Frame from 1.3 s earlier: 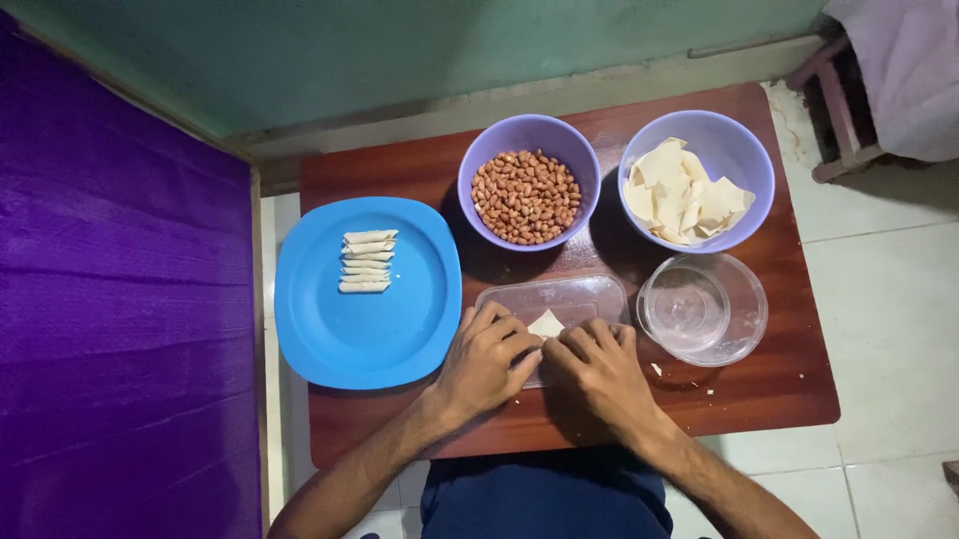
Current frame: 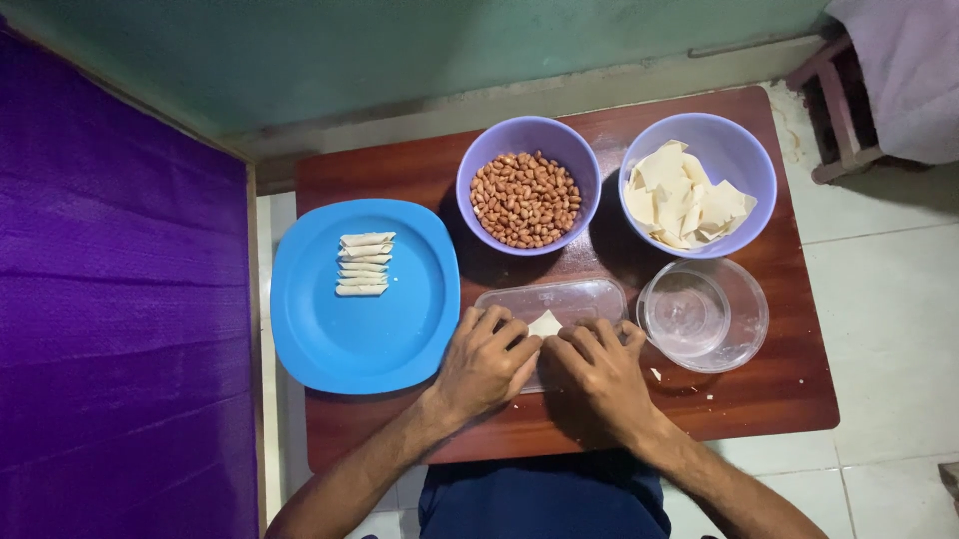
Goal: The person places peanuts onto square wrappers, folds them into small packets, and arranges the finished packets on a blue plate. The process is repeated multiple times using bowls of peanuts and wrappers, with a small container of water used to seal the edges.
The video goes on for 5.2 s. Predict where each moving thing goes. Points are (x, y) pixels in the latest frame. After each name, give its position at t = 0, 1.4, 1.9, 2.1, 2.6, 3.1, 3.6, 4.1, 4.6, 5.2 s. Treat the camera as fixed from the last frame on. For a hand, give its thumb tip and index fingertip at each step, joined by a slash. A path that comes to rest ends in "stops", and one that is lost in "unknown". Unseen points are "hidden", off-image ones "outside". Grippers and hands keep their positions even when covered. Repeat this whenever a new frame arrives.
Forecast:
cream wrapper rolled into a packet: (544, 326) (547, 318) (546, 315) (546, 314) (546, 312) (544, 312) (544, 309) (538, 335) (531, 367) (496, 342)
left hand: (537, 347)/(536, 345) (530, 327)/(538, 322) (534, 333)/(539, 328) (533, 331)/(538, 324) (532, 328)/(539, 319) (530, 325)/(536, 320) (531, 322)/(534, 318) (534, 335)/(535, 336) (518, 370)/(529, 360) (505, 338)/(498, 324)
right hand: (555, 358)/(550, 347) (564, 334)/(551, 324) (562, 339)/(548, 329) (560, 338)/(548, 327) (561, 335)/(547, 323) (561, 332)/(547, 320) (559, 332)/(546, 320) (548, 342)/(548, 340) (531, 360)/(521, 372) (510, 349)/(501, 340)

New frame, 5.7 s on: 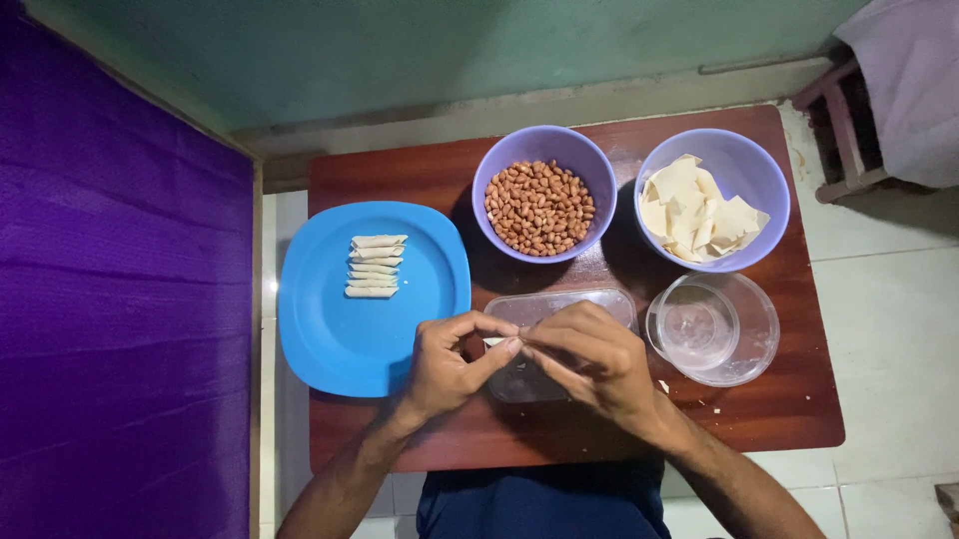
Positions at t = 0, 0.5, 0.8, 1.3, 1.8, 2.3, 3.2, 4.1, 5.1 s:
cream wrapper rolled into a packet: (509, 343) (515, 344) (517, 345) (511, 346) (464, 354) (374, 283) (369, 231) stops
left hand: (519, 342)/(517, 328) (523, 349)/(523, 335) (528, 348)/(529, 338) (515, 354)/(509, 343) (468, 362)/(465, 354) (381, 288)/(380, 277) (353, 225)/(351, 216) (353, 235)/(348, 231) (350, 221)/(351, 211)
right hand: (528, 347)/(525, 341) (533, 349)/(529, 341) (535, 349)/(531, 342) (528, 364)/(522, 344) (475, 372)/(472, 358) (396, 296)/(401, 283) (380, 217)/(381, 213) (387, 226)/(384, 228) (386, 214)/(381, 219)

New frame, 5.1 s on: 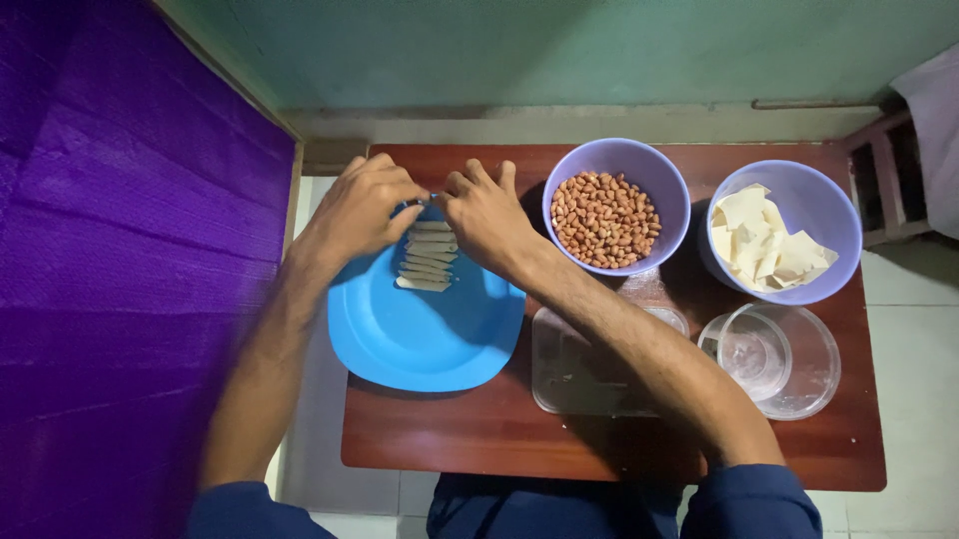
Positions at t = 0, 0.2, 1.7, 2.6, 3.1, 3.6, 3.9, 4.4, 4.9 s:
cream square wrapper: hidden hidden hidden (850, 210) (818, 238) (820, 223) (843, 218) (845, 212) (855, 209)
left hand: (422, 211)/(424, 201) (429, 188)/(433, 178) (611, 230)/(632, 204) (754, 244)/(757, 209) (750, 224)/(749, 213) (767, 229)/(791, 197) (855, 230)/(837, 198) (840, 236)/(861, 189) (854, 214)/(840, 219)
right hand: (456, 209)/(449, 213) (466, 207)/(460, 207) (767, 261)/(757, 227) (876, 219)/(860, 189) (832, 271)/(813, 251) (829, 239)/(829, 225) (829, 245)/(837, 218) (858, 232)/(846, 198) (849, 228)/(862, 193)

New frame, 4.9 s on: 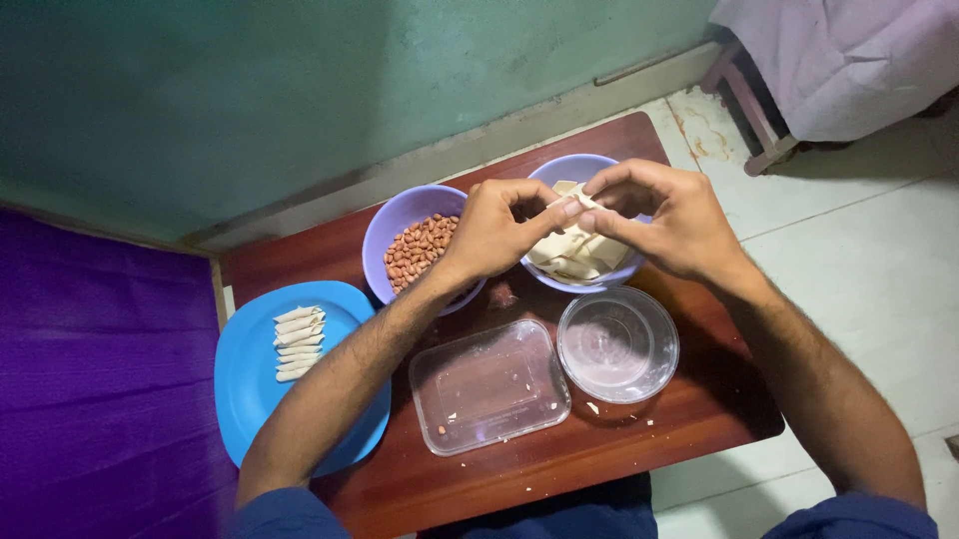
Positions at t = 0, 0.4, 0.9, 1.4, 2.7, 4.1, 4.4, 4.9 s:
cream square wrapper: (580, 202) (578, 207) (574, 219) (565, 221) (477, 355) (454, 415) (454, 418) (447, 417)
left hand: (578, 208)/(573, 214) (575, 208)/(571, 223) (565, 223)/(560, 225) (559, 225)/(564, 212) (467, 346)/(467, 339) (445, 435)/(438, 439) (431, 451)/(447, 448) (422, 436)/(433, 437)
right hand: (583, 220)/(581, 186) (589, 212)/(588, 182) (593, 216)/(579, 178) (579, 226)/(569, 210) (479, 340)/(469, 327) (468, 416)/(452, 378) (472, 417)/(442, 386) (484, 411)/(434, 382)

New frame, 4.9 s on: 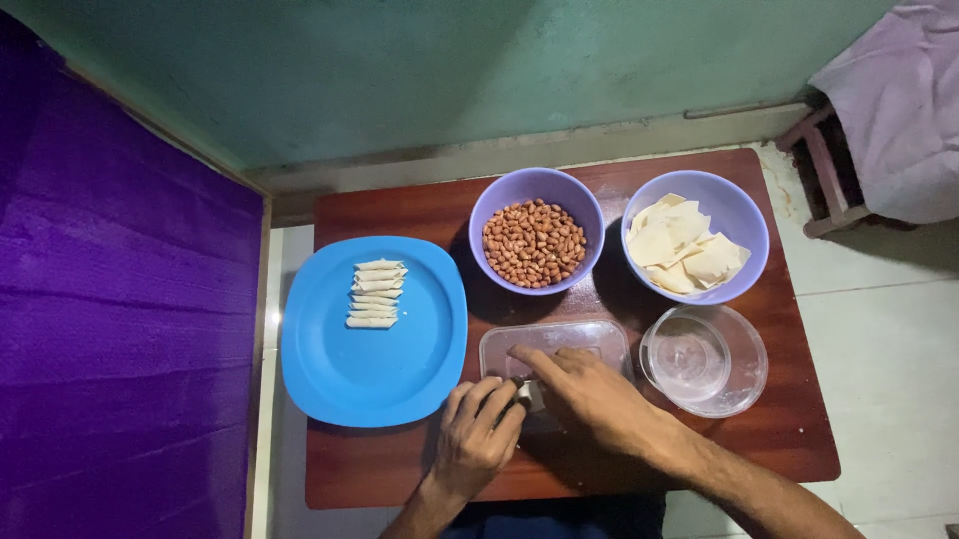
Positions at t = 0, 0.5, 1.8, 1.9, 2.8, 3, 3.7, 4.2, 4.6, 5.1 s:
cream square wrapper: (530, 392) (529, 391) (537, 373) (540, 376) (542, 375) (544, 379) (540, 376) (542, 384) stops
pinch of brown peanuts: hidden hidden hidden hidden (528, 228) (548, 248) hidden hidden hidden hidden
left hand: (513, 403)/(520, 407) (522, 408)/(519, 422) (525, 421)/(524, 423) (549, 424)/(518, 424) (563, 444)/(554, 381) (560, 435)/(549, 381) (554, 433)/(553, 394) (546, 427)/(534, 404) stops
right hand: (559, 396)/(516, 356) (537, 367)/(514, 348) (564, 391)/(537, 359) (577, 358)/(549, 321) (534, 228)/(528, 228) (548, 249)/(543, 240) (573, 414)/(561, 374) (562, 397)/(552, 389) stops

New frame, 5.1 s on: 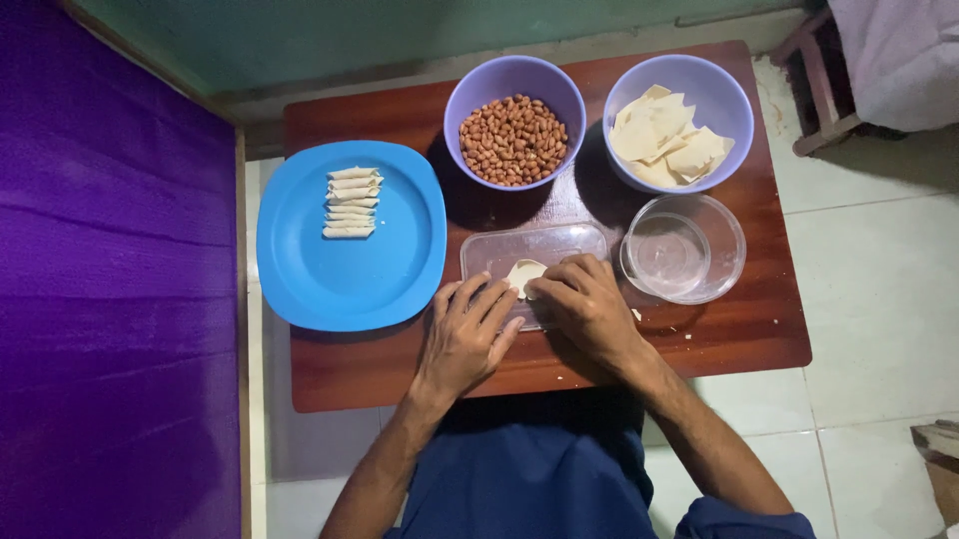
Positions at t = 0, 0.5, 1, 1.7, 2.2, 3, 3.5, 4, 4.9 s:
left hand: (525, 320)/(516, 294) (520, 300)/(517, 294) (519, 299)/(518, 297) (524, 292)/(519, 293) (524, 290)/(520, 288) (525, 291)/(522, 289) (525, 287)/(522, 286) stops
right hand: (541, 293)/(532, 290) (539, 296)/(531, 292) (541, 308)/(531, 296) (554, 324)/(535, 291) (538, 295)/(534, 287) (539, 292)/(531, 286) (541, 295)/(530, 285) (537, 290)/(529, 280) (534, 282)/(526, 274)

